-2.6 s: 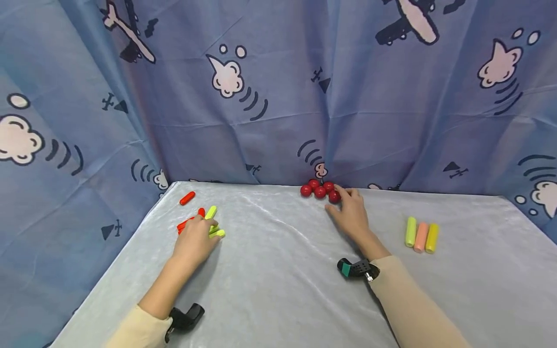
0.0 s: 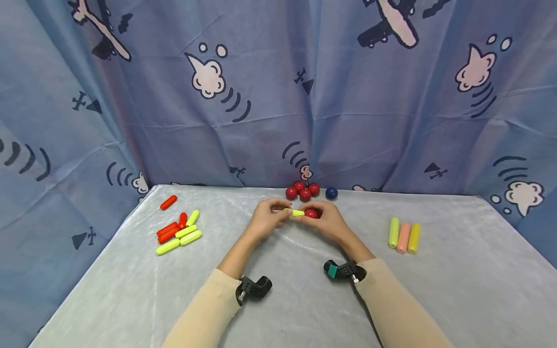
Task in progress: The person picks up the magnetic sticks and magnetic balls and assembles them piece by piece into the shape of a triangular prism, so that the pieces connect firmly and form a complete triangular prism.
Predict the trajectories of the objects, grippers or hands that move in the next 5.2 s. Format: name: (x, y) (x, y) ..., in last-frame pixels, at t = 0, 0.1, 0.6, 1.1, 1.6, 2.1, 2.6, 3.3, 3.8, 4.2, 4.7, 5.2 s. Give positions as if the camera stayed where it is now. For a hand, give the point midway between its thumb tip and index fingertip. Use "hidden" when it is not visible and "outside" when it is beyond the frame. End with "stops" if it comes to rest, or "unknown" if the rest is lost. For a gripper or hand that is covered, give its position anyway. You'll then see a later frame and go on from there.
neon yellow magnetic stick: (296, 213) (295, 212) (295, 211) (295, 211) (296, 210) (297, 210) (304, 198) (315, 194) (316, 195) (315, 196) (310, 198) (312, 193)
neon yellow magnetic stick: (191, 237) (191, 237) (191, 237) (201, 231) (231, 213) (275, 206) (286, 212) (297, 218) (297, 218) (295, 218) (292, 219) (299, 214)
left hand: (300, 207) (293, 208) (211, 230) (214, 231) (245, 213) (285, 207) (297, 214) (308, 220) (308, 219) (307, 219) (305, 218) (305, 213)
right hand: (307, 214) (306, 214) (307, 214) (307, 214) (308, 214) (308, 213) (314, 202) (320, 198) (319, 199) (316, 202) (313, 206) (319, 197)

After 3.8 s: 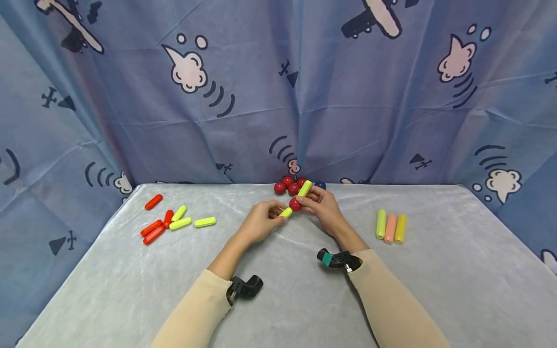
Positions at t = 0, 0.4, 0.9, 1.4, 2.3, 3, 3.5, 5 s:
red magnetic ball: (295, 204) (294, 204) (296, 209) (301, 204) (309, 201) (306, 203) (308, 203) (316, 201)
red magnetic ball: (279, 189) (279, 189) (279, 189) (279, 189) (281, 187) (279, 187) (279, 187) (294, 176)
neon yellow magnetic stick: (305, 189) (303, 190) (299, 193) (301, 187) (297, 191) (293, 195) (292, 195) (305, 186)
neon yellow magnetic stick: (285, 213) (284, 213) (281, 214) (288, 209) (308, 217) (308, 219) (306, 221) (312, 214)
left hand: (297, 214) (296, 213) (294, 212) (294, 207) (294, 188) (290, 186) (287, 184) (310, 193)
right hand: (308, 193) (304, 196) (301, 200) (308, 191) (313, 191) (309, 194) (305, 195) (317, 187)

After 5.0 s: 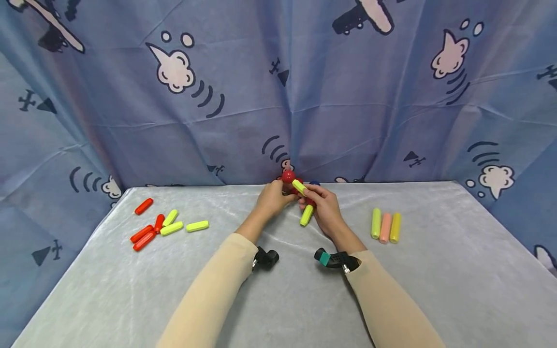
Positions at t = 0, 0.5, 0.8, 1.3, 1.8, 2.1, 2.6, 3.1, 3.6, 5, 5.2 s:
red magnetic ball: (311, 201) (312, 200) (313, 199) (312, 198) (314, 198) (314, 199) (308, 205) (306, 215) stops
red magnetic ball: (288, 176) (290, 175) (298, 170) (301, 166) (304, 165) (301, 168) (291, 177) (289, 186) stops
red magnetic ball: hidden (292, 195) (286, 203) (288, 214) (291, 217) (286, 212) (278, 206) (274, 204) (272, 203) (274, 208) (274, 208)
neon yellow magnetic stick: (299, 187) (301, 185) (307, 182) (308, 180) (309, 180) (308, 181) (300, 189) (296, 197) stops
neon yellow magnetic stick: (306, 215) (307, 214) (306, 210) (304, 209) (304, 207) (302, 206) (295, 206) (291, 210) stops
left hand: (304, 193) (303, 195) (299, 204) (301, 213) (303, 217) (300, 212) (292, 206) (287, 202) (284, 201) (289, 207) (289, 207)
right hand: (312, 187) (313, 186) (318, 183) (320, 180) (320, 180) (317, 181) (309, 188) (304, 196) (302, 197) stops

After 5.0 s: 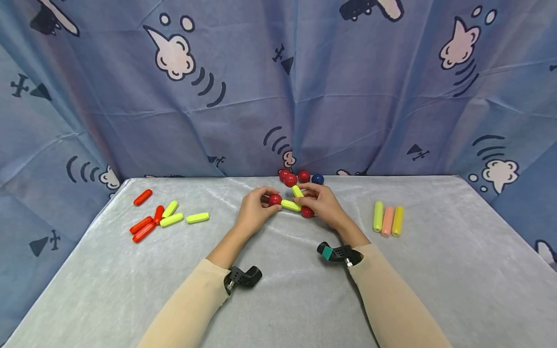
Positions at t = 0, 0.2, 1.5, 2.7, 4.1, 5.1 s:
neon yellow magnetic stick: (198, 217) (198, 217) (198, 217) (198, 217) (269, 184) (283, 193)
left hand: (290, 199) (290, 200) (294, 207) (264, 191) (282, 178) (295, 190)

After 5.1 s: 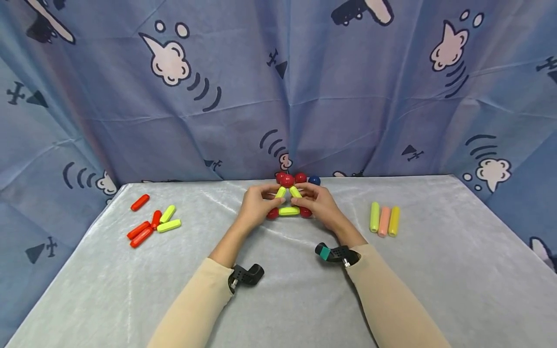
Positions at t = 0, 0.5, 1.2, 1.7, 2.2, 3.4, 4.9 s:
red magnetic ball: (305, 212) (302, 206) (308, 226) stops
red magnetic ball: (287, 181) (282, 189) (287, 202) stops
red magnetic ball: (272, 213) (270, 210) (269, 225) stops
neon yellow magnetic stick: (296, 194) (293, 199) (296, 214) stops
neon yellow magnetic stick: (289, 211) (286, 210) (288, 226) stops
neon yellow magnetic stick: (279, 195) (277, 200) (278, 214) stops
neon yellow magnetic stick: (169, 225) (169, 225) (169, 225) (169, 225) (175, 223) (284, 190) (287, 191)
left hand: (292, 192) (291, 206) (291, 220) (278, 213) (190, 220) (296, 187) (189, 207)
right hand: (301, 192) (296, 205) (303, 220) stops

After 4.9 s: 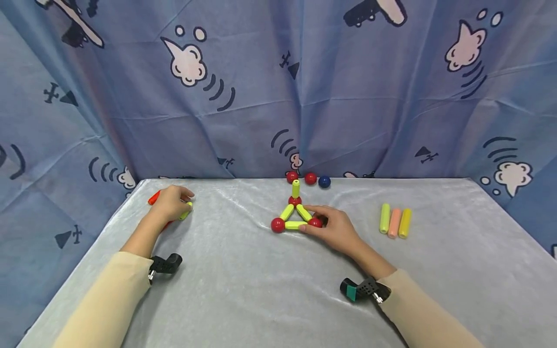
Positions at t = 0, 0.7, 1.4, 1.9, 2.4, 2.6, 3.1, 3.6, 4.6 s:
red magnetic ball: (315, 223) (315, 223) (315, 223) (293, 236) (286, 236) (285, 235) (280, 235) (279, 232) (278, 230)
red magnetic ball: (294, 201) (294, 201) (294, 201) (304, 207) (314, 214) (315, 214) (312, 219) (313, 220) (315, 223)
red magnetic ball: (278, 225) (278, 225) (278, 225) (270, 212) (281, 206) (281, 206) (280, 206) (285, 204) (291, 203)
neon yellow magnetic stick: (304, 213) (304, 213) (304, 213) (299, 221) (300, 224) (300, 225) (297, 226) stops
neon yellow magnetic stick: (296, 225) (296, 225) (296, 225) (281, 223) (283, 219) (282, 219) (281, 218) (282, 216) (287, 214)
neon yellow magnetic stick: (286, 213) (286, 213) (286, 213) (287, 210) (296, 211) (297, 211) (295, 212) (299, 212) (302, 214)
neon yellow magnetic stick: (296, 189) (296, 189) (296, 189) (306, 196) (315, 203) (316, 204) (315, 207) (317, 211) (318, 214)
neon yellow magnetic stick: (186, 210) (259, 207) (280, 214) (271, 202) (280, 194) (279, 192) (279, 191) (285, 190) (292, 189)
red magnetic stick: (171, 213) (171, 213) (171, 213) (171, 213) (171, 213) (171, 213) (171, 213) (179, 205) (278, 215)
left hand: (202, 202) (272, 199) (294, 211) (282, 210) (292, 202) (293, 202) (241, 202) (191, 204) (295, 213)

